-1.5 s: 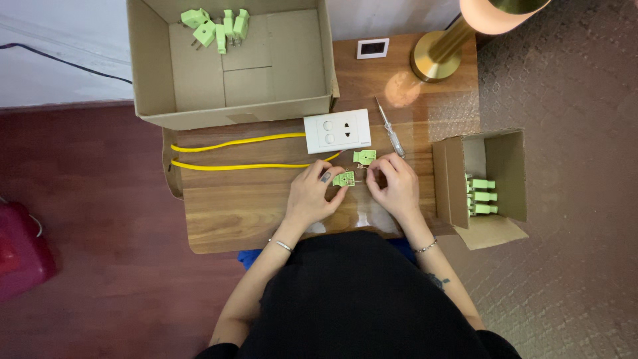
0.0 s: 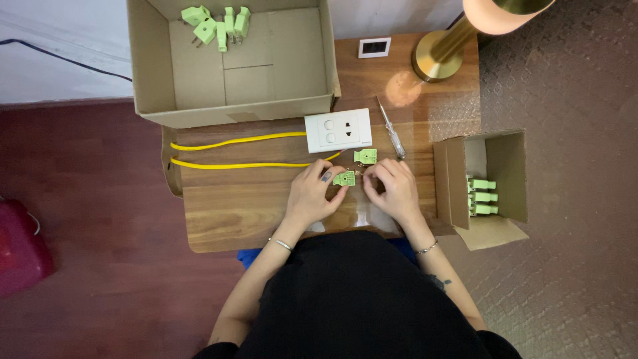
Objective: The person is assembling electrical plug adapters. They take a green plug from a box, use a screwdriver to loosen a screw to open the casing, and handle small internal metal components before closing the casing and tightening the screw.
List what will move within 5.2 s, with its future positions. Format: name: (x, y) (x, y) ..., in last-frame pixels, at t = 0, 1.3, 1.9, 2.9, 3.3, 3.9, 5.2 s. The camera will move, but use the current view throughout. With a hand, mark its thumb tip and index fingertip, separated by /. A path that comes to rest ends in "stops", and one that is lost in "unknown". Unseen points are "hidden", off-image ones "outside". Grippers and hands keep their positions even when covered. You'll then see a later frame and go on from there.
left hand: (345, 190)/(343, 173) (331, 173)/(337, 167) (329, 166)/(333, 163) (326, 182)/(330, 181) (322, 180)/(329, 181) (329, 180)/(330, 181) (329, 180)/(331, 179)
right hand: (364, 178)/(368, 179) (354, 186)/(355, 171) (353, 186)/(354, 171) (352, 185)/(354, 170) (352, 185)/(354, 171) (353, 185)/(355, 171) (364, 179)/(363, 177)

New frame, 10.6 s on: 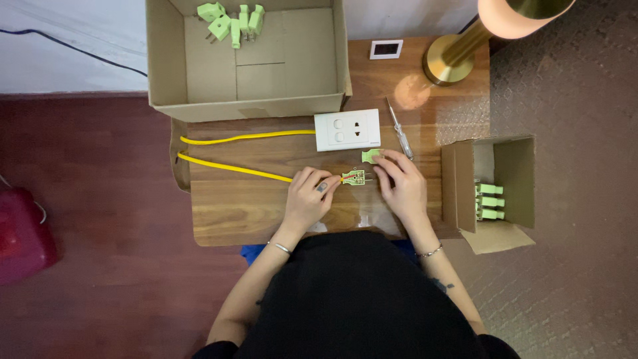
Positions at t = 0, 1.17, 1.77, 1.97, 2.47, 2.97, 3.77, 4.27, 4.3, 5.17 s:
green plug cover: (371, 156) (377, 159) (377, 159) (377, 160) (359, 171) (355, 178) stops
left hand: (337, 180)/(339, 179) (337, 180)/(339, 179) (337, 180)/(340, 179) (336, 180)/(339, 179) (337, 180)/(339, 179) (337, 180)/(340, 178) (339, 182)/(339, 178) (351, 188)/(352, 177) (351, 188)/(352, 177) (349, 185)/(353, 186)
right hand: (376, 167)/(373, 160) (376, 169)/(381, 151) (378, 170)/(384, 153) (378, 170)/(384, 153) (362, 180)/(363, 162) (358, 186)/(358, 170) (358, 185)/(356, 172) (359, 188)/(358, 182) (359, 188)/(358, 181) (360, 191)/(362, 186)

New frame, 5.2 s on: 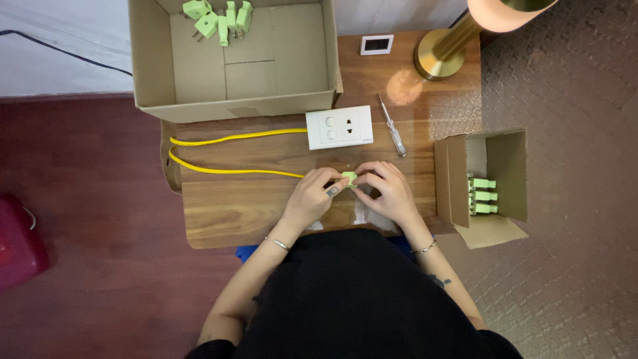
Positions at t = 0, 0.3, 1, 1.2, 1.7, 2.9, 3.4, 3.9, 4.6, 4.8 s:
left hand: (342, 183)/(346, 184) (343, 185)/(346, 184) (339, 171)/(347, 170) (336, 169)/(341, 169) (336, 169)/(336, 164) (347, 181)/(348, 177) (346, 182)/(348, 177) (344, 184)/(345, 181) (340, 185)/(348, 179) (339, 185)/(346, 180)
right hand: (354, 188)/(356, 184) (352, 186)/(354, 172) stops

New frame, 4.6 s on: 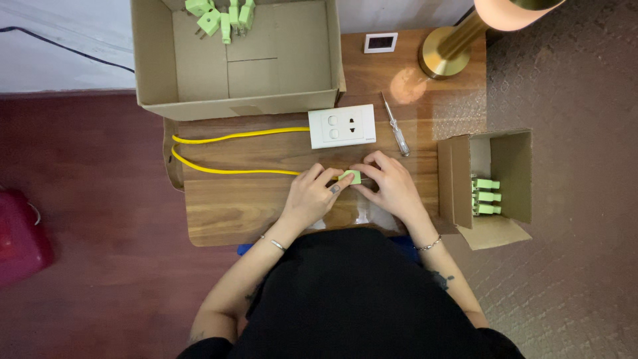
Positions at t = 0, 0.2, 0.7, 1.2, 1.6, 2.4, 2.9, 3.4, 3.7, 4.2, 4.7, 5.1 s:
green plug base with metal prongs: (352, 177) (352, 178) (350, 167) (348, 163) stops
green plug cover: (352, 177) (352, 177) (351, 166) (348, 161) stops
clear-handled screwdriver: (396, 128) (396, 128) (396, 128) (396, 128) (396, 128) (396, 128) (396, 126) (406, 139) (411, 165) (380, 180) stops
left hand: (342, 185)/(351, 179) (342, 185)/(348, 180) (347, 177)/(349, 166) (344, 173)/(344, 163) (344, 171)/(344, 161) (348, 173)/(349, 163) (343, 169)/(343, 161) stops
right hand: (355, 186)/(354, 169) (353, 189)/(354, 171) (363, 171)/(366, 155) (363, 172)/(365, 167) (362, 167)/(363, 167) (350, 166)/(360, 163) (391, 143)/(407, 130) (407, 147)/(415, 145) (415, 174)/(420, 168) (384, 190)/(385, 183) stops

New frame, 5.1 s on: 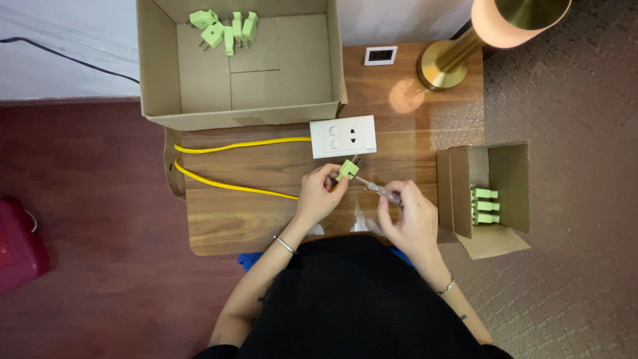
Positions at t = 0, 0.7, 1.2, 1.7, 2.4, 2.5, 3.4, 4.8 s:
right hand: (382, 199)/(385, 191) (380, 195)/(385, 178) (381, 197)/(383, 184) (381, 194)/(383, 180) (380, 191)/(382, 178) (380, 194)/(383, 181) (379, 194)/(383, 178) (378, 193)/(382, 195)

